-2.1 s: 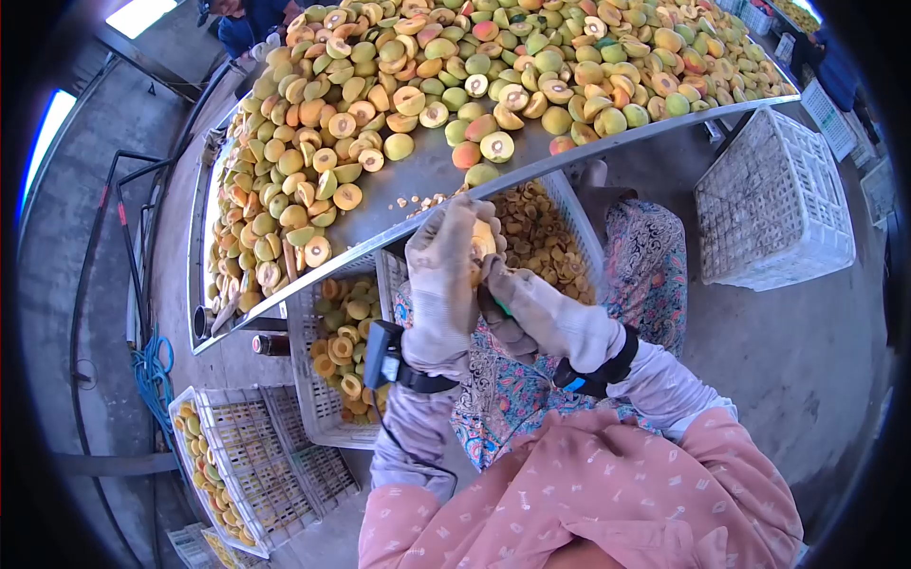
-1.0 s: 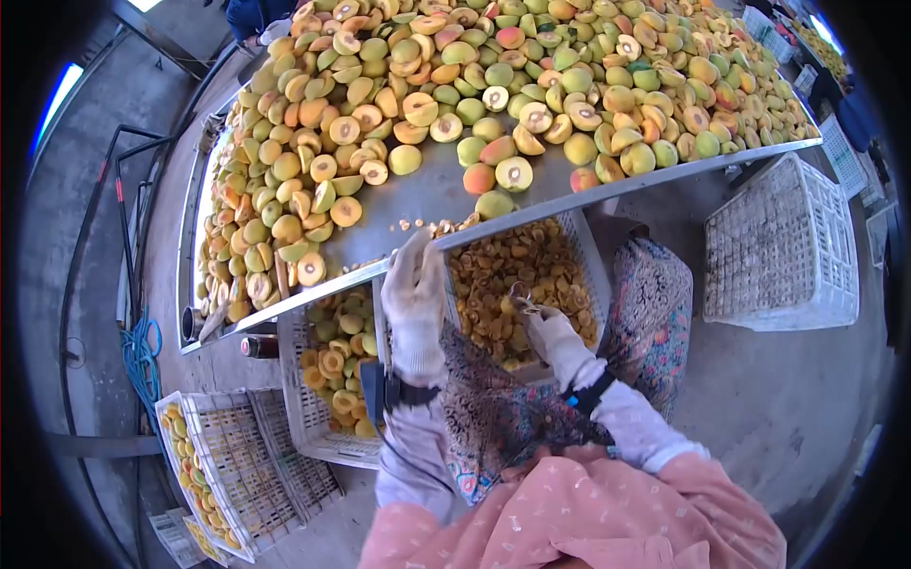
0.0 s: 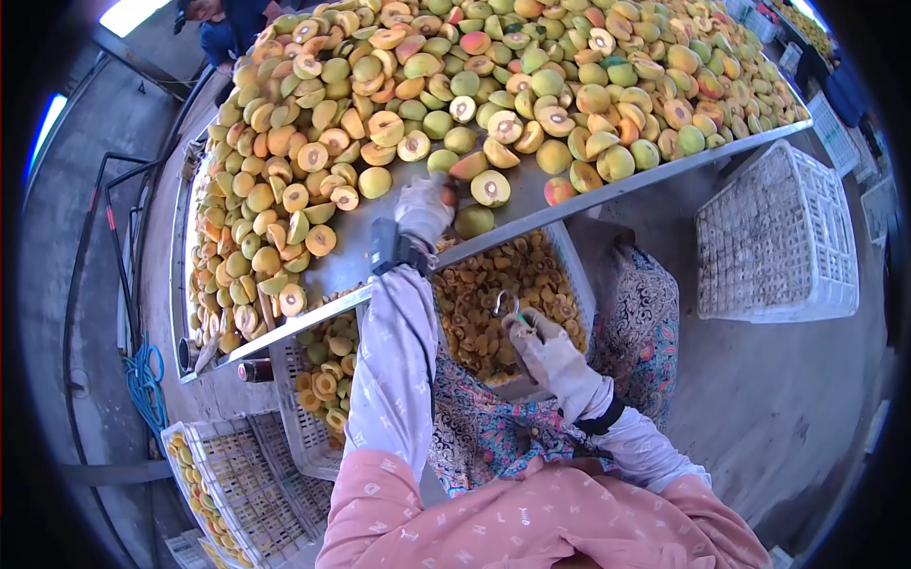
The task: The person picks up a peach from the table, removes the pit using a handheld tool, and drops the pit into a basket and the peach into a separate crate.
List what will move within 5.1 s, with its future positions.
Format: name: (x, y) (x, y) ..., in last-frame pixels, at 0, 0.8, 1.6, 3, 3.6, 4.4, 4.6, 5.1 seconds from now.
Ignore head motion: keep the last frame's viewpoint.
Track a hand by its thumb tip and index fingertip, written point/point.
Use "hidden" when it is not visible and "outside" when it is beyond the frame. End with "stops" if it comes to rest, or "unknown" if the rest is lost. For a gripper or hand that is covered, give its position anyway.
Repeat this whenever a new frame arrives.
green-handled pitting tool: (518, 316) (477, 322) (489, 370) (462, 368) (444, 387) (442, 412) (459, 404) (461, 405)
red-blushed peach half: (444, 195) (457, 317) (360, 363) hidden hidden hidden hidden hidden
pale yellow peach half: (374, 182) (374, 182) (374, 182) (433, 353) (391, 383) (426, 377) (450, 352) (335, 369)
left hand: (445, 207)/(448, 183) (425, 306)/(459, 286) (346, 345)/(348, 338) (380, 358)/(399, 324) (379, 382)/(374, 327) (369, 351)/(441, 336) (403, 330)/(451, 312) (308, 369)/(317, 356)
right hand: (513, 332)/(503, 329) (473, 328)/(467, 322) (503, 347)/(504, 400) (449, 385)/(455, 371) (423, 395)/(432, 420) (450, 382)/(477, 440) (461, 374)/(482, 431) (462, 382)/(474, 426)

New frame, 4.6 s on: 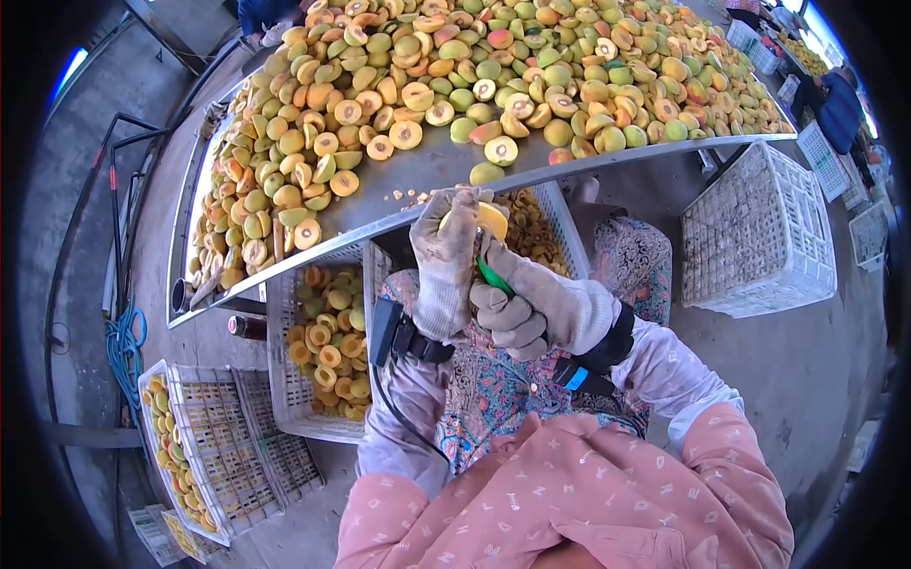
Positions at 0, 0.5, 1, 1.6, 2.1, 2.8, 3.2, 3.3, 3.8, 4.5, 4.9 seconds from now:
green-handled pitting tool: (487, 267) (482, 287) (492, 268) (495, 232) (487, 258) (506, 283) (496, 272) (498, 267) (494, 255) (500, 232) (504, 250)
pale yellow peach half: (481, 223) (350, 282) hidden hidden hidden hidden hidden hidden hidden hidden hidden
orange-yellow peach half: (406, 135) (406, 135) (406, 135) (463, 185) (474, 230) (502, 239) (495, 235) (494, 227) hidden hidden hidden
orange peach half: hidden hidden hidden (437, 133) (437, 133) (437, 133) (437, 133) (437, 133) (437, 133) (463, 180) (488, 229)
left hand: (450, 188)/(484, 195) (327, 271)/(335, 267) (401, 155)/(388, 142) (462, 185)/(466, 175) (450, 219)/(478, 213) (483, 213)/(514, 219) (466, 208)/(498, 214) (470, 200)/(495, 205) (354, 225)/(332, 215) (425, 150)/(477, 167) (441, 204)/(467, 200)
right hand: (491, 238)/(506, 296) (486, 260)/(490, 314) (488, 245)/(484, 280) (488, 247)/(482, 248) (485, 272)/(476, 267) (517, 255)/(516, 306) (507, 244)/(507, 296) (506, 242)/(510, 293) (499, 239)/(501, 276) (499, 245)/(496, 247) (496, 263)/(501, 256)

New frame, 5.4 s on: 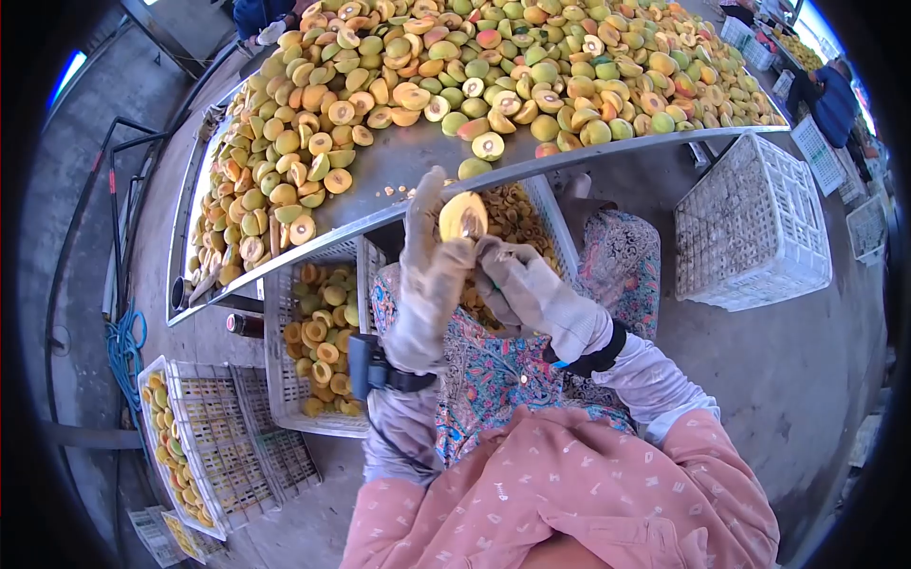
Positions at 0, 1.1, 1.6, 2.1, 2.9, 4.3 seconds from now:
green-handled pitting tool: (480, 246) (481, 255) (499, 225) (498, 213) (490, 253) (486, 279)
green peach half: (454, 124) (454, 124) (442, 142) (426, 168) (471, 231) (486, 247)
left hand: (458, 227)/(442, 181) (306, 261)/(303, 257) (456, 139)/(466, 112) (398, 150)/(427, 154) (433, 203)/(479, 204) (461, 217)/(503, 227)
right hand: (478, 250)/(479, 284) (483, 249)/(489, 289) (490, 224)/(506, 235) (495, 224)/(508, 230) (499, 265)/(492, 275) (497, 260)/(496, 307)

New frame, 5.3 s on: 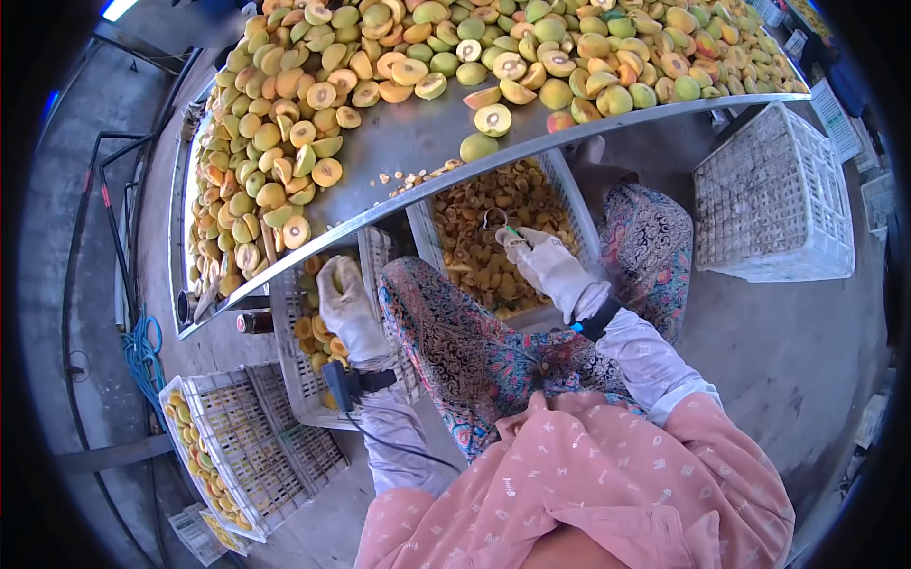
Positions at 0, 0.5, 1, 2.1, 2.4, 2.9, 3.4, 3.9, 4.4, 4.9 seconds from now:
green-handled pitting tool: (508, 232) (520, 244) (518, 220) (487, 285) (490, 308) (494, 298) (503, 279) (558, 230) (491, 204) (474, 270)
yellow-green peach half: (408, 71) (408, 71) (443, 137) (475, 262) (487, 252) (497, 257) (378, 274) hidden hidden hidden
yellow-green peach half: (430, 87) (430, 87) (430, 87) (430, 87) (430, 87) (430, 87) (430, 87) (430, 87) (457, 170) (448, 257)
left hand: (342, 262)/(337, 261) (411, 101)/(397, 86) (447, 126)/(440, 124) (429, 230)/(474, 227) (471, 221)/(495, 237) (480, 222)/(504, 235) (352, 258)/(359, 253) (421, 85)/(394, 71) (446, 142)/(455, 142) (388, 252)/(428, 215)
right hand: (502, 241)/(506, 246) (517, 249)/(513, 254) (517, 225)/(507, 233) (479, 281)/(471, 308) (494, 277)/(505, 340) (501, 273)/(508, 323) (512, 255)/(516, 304) (564, 208)/(553, 250) (486, 222)/(495, 213) (463, 285)/(474, 269)

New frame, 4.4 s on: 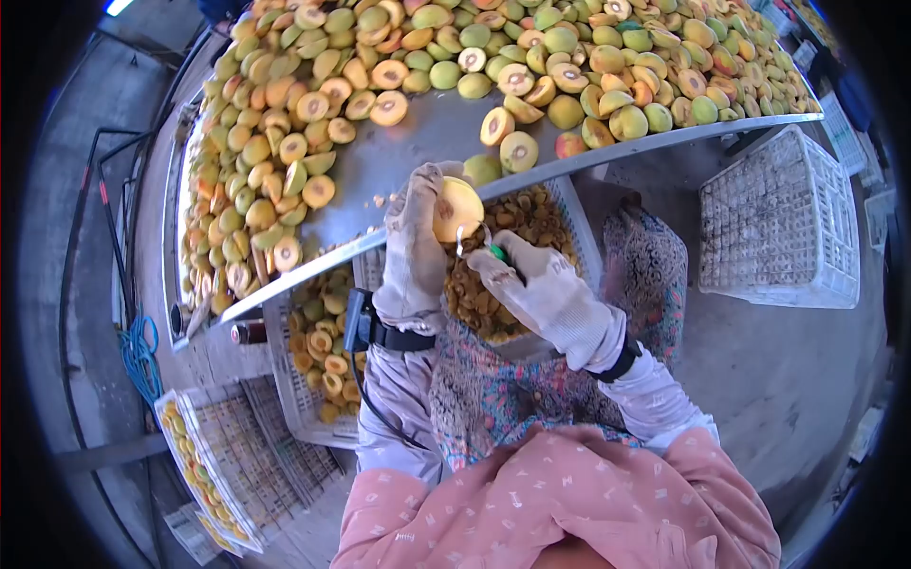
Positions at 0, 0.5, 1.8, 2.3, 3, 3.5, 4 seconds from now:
green-handled pitting tool: (491, 250) (470, 330) (456, 345) (454, 338) (449, 379) (482, 399) (462, 360)
yellow-green peach half: (454, 209) (440, 328) (419, 348) (418, 354) (445, 360) (477, 361) (453, 320)
left hand: (442, 180)/(453, 178) (376, 323)/(420, 277) (367, 342)/(412, 302) (395, 347)/(416, 306) (405, 339)/(448, 306) (467, 329)/(491, 328) (433, 301)/(458, 301)
right hand: (484, 273)/(495, 258) (458, 347)/(470, 325) (447, 372)/(442, 354) (447, 360)/(439, 352) (449, 388)/(464, 426) (483, 373)/(501, 422) (466, 338)/(473, 383)

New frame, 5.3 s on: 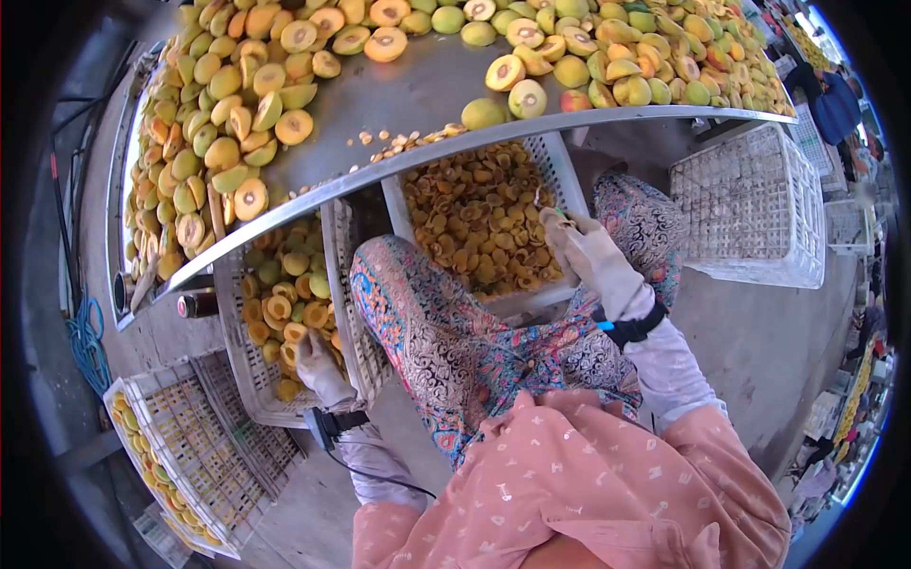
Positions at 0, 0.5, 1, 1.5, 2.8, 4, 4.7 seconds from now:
green-handled pitting tool: (558, 216) (584, 235) (570, 162) (558, 220) (549, 257) (556, 184) (535, 250)
red-orange peach half: (505, 71) (505, 71) (550, 106) (571, 192) (444, 251) hidden hidden
green peach half: (484, 114) (484, 114) (484, 114) (484, 114) (484, 114) (519, 125) (548, 246)
left hand: (316, 333)/(312, 333) (518, 72)/(482, 48) (554, 95)/(547, 85) (547, 158)/(549, 149) (457, 239)/(444, 213) (478, 71)/(538, 109) (524, 143)/(564, 190)
right hand: (551, 223)/(541, 227) (580, 243)/(572, 240) (571, 181)/(559, 177) (554, 235)/(534, 221) (564, 232)/(565, 293) (557, 203)/(547, 196) (533, 270)/(516, 254)

